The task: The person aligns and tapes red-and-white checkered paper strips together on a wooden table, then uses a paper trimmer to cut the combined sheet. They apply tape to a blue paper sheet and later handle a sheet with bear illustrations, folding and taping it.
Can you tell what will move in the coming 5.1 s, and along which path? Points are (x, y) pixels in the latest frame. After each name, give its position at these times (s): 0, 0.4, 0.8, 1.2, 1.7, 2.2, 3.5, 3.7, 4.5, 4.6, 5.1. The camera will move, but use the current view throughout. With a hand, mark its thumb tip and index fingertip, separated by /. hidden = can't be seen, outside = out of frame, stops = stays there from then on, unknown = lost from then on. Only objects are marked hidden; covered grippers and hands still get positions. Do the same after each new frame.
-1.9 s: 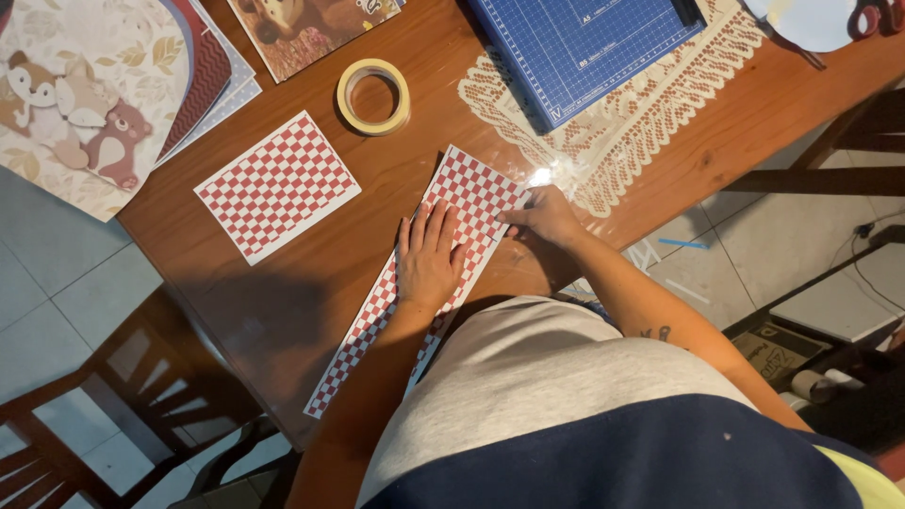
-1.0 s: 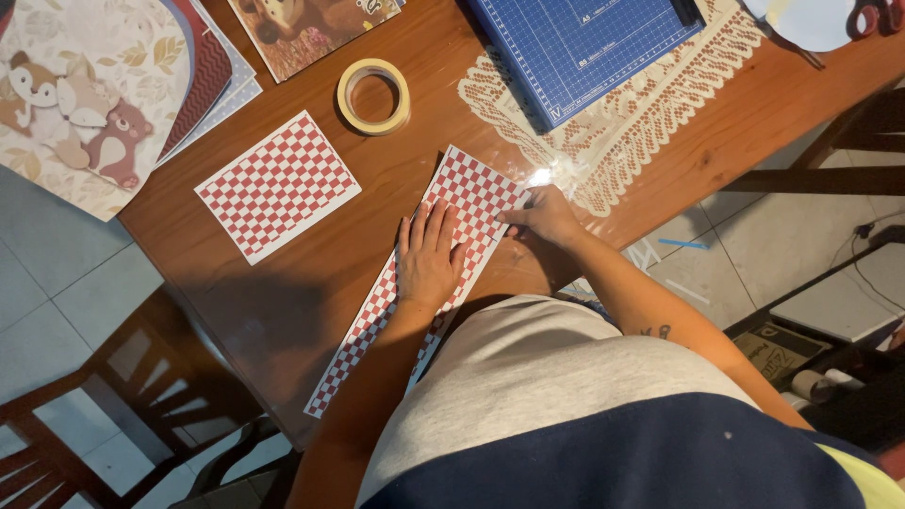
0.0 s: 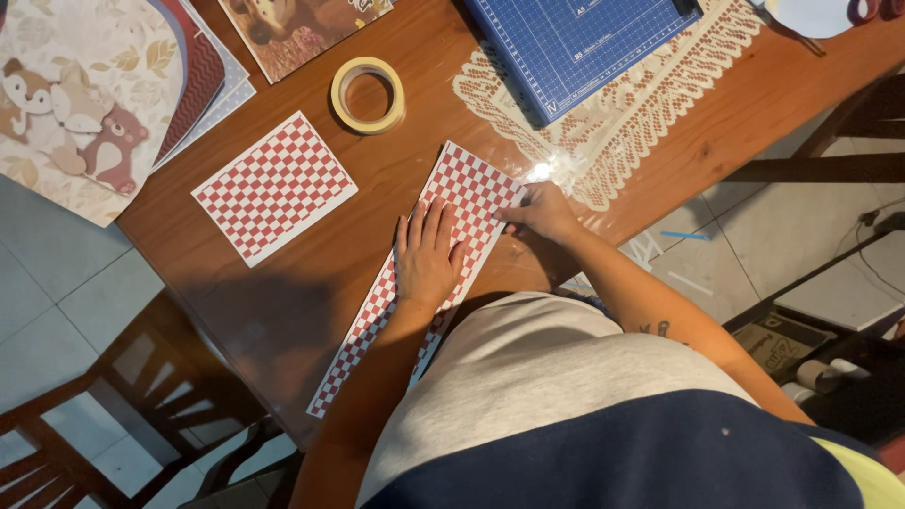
left hand: (465, 240)/(450, 205) (466, 240)/(451, 204) (466, 240)/(460, 207) (467, 239)/(464, 211) (466, 240)/(470, 213) (487, 266)/(485, 224) (468, 251)/(462, 214) (468, 244)/(462, 209) (447, 229)/(427, 189) (448, 230)/(419, 189) (407, 305)/(358, 271)
right hand: (498, 216)/(503, 210) (498, 222)/(503, 210) (496, 219)/(502, 209) (496, 218)/(503, 207) (496, 215)/(503, 207) (498, 217)/(504, 204) (486, 234)/(471, 217) (488, 248)/(471, 226) (518, 264)/(500, 239) (518, 264)/(501, 239) (495, 213)/(511, 168)

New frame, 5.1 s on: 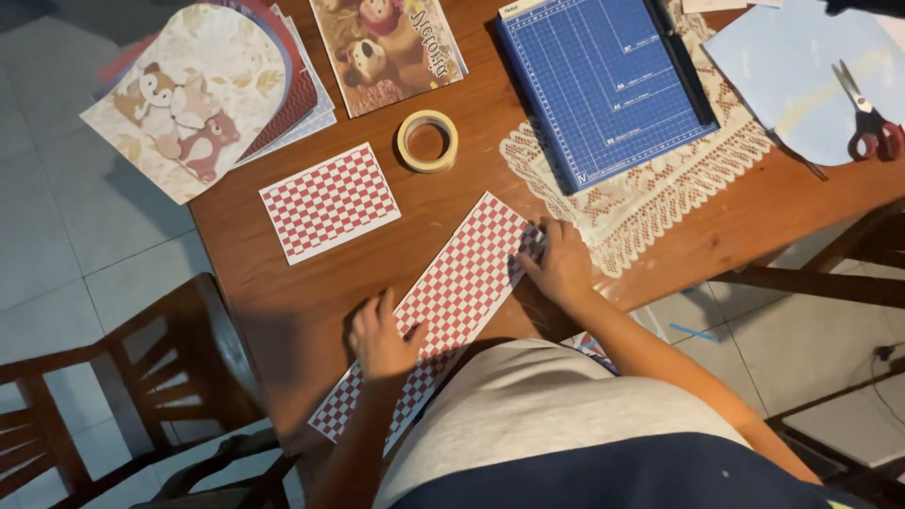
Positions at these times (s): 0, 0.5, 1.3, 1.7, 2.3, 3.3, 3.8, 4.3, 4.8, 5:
long red-and-white checkered paper strip: (436, 317) (422, 331) (224, 97) (246, 109) stops
small red-and-white checkered sheet: (328, 202) (328, 202) (328, 202) (328, 202) (330, 209) (422, 254) (414, 255) (409, 258) (399, 260) (395, 261)
cream animal-print sheet: hidden hidden hidden hidden hidden hidden (456, 223) (456, 223) (434, 250) (432, 249)
left hand: (424, 328)/(389, 287) (431, 299)/(397, 296) (203, 117)/(214, 100) (250, 166)/(232, 155) (355, 246)/(340, 216) (445, 291)/(431, 264) (448, 290)/(432, 264) (454, 288)/(431, 266) (410, 262)/(413, 265) (388, 268)/(391, 264)
right hand: (520, 260)/(542, 223) (493, 230)/(491, 222) (556, 271)/(559, 261) (553, 290)/(549, 287) (537, 305)/(535, 299) (492, 267)/(491, 252) (472, 257)/(471, 254) (454, 273)/(456, 249) (477, 258)/(487, 239) (479, 256)/(486, 238)

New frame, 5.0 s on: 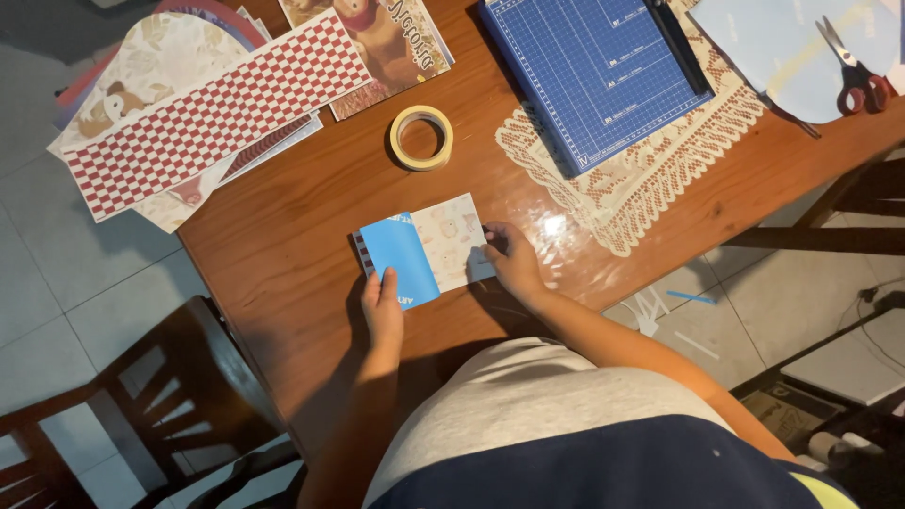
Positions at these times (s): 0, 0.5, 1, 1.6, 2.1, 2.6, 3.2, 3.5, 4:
small red-and-white checkered sheet: (396, 262) (390, 263) (358, 269) (405, 259) (403, 264) (406, 266) (406, 271) (402, 271) (415, 268)
cream animal-print sheet: (436, 246) (431, 245) (416, 254) (406, 258) stops
left hand: (390, 270)/(392, 265) (380, 271)/(378, 264) (353, 287)/(361, 289) (448, 265)/(436, 255) (451, 270)/(433, 257) (451, 269)/(438, 259) (424, 274)/(427, 242) (446, 265)/(435, 256) (443, 275)/(417, 240)
right hand: (482, 247)/(486, 228) (475, 260)/(486, 224) (436, 285)/(433, 257) (446, 285)/(443, 255) (453, 286)/(445, 260) (449, 280)/(440, 258) (453, 271)/(445, 260) (447, 282)/(442, 261) (460, 245)/(460, 237)

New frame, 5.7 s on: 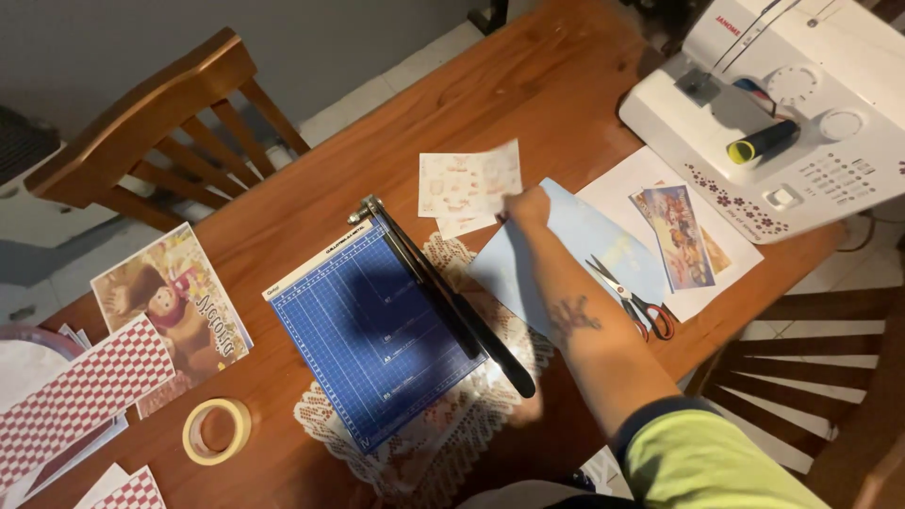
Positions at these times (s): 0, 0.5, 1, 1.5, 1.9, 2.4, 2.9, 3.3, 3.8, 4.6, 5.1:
rectangular cream bear-print sheets: (470, 181) (466, 433) (357, 429) (358, 434) outside outside outside outside outside outside outside
small cream bear-print paper piece: (465, 223) (465, 223) (465, 223) (465, 223) (441, 203) (513, 275) outside outside outside outside outside
right hand: (511, 200)/(525, 196) (533, 397)/(534, 397) (531, 396)/(511, 361) (481, 263)/(506, 239) (482, 207)/(496, 198) (553, 283)/(556, 282) outside/(399, 504) outside outside outside outside

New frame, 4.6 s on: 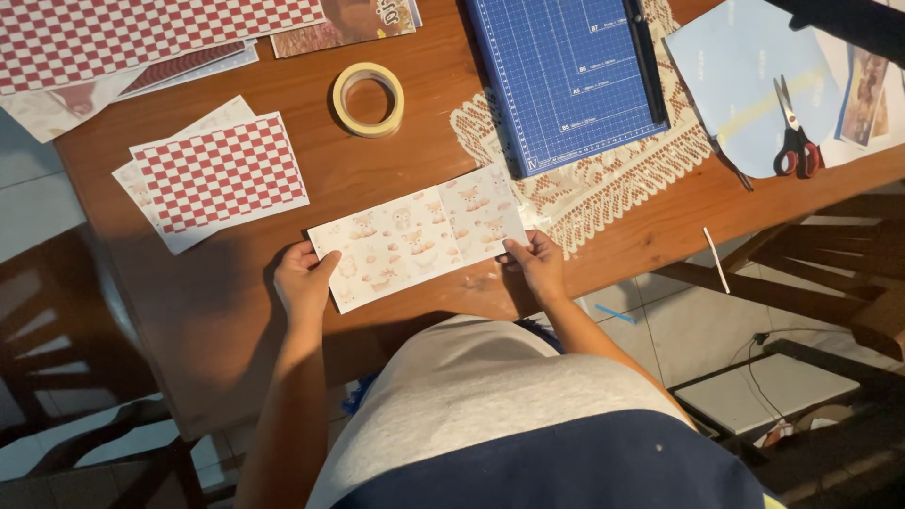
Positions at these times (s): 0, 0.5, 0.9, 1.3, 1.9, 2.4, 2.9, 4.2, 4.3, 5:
right hand: (507, 241)/(512, 241) (507, 243)/(512, 242) (506, 241)/(511, 242) (508, 242)/(512, 242) (506, 241)/(511, 241) (506, 241)/(512, 241) (506, 240)/(511, 240) (450, 252)/(452, 231) (450, 251)/(451, 233) (451, 254)/(444, 238)

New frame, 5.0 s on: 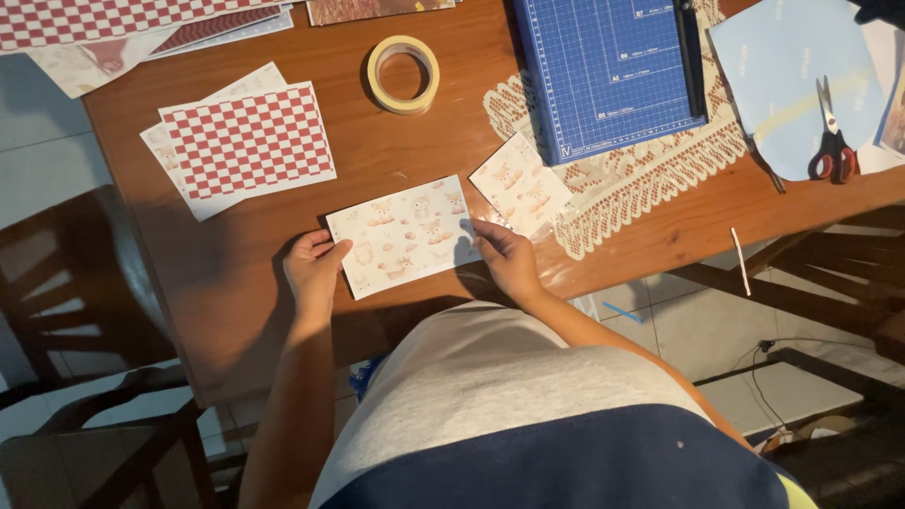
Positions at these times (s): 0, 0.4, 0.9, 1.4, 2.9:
rectangular cream bear-print sheets: (403, 236) (401, 235) (398, 240) (385, 241) (389, 241)
left hand: (352, 239)/(330, 232) (351, 239)/(330, 232) (403, 247)/(393, 236) (453, 245)/(432, 239) (408, 240)/(404, 245)
right hand: (478, 240)/(472, 222) (473, 245)/(470, 223) (465, 243)/(466, 231) (445, 258)/(443, 239) (461, 240)/(464, 248)

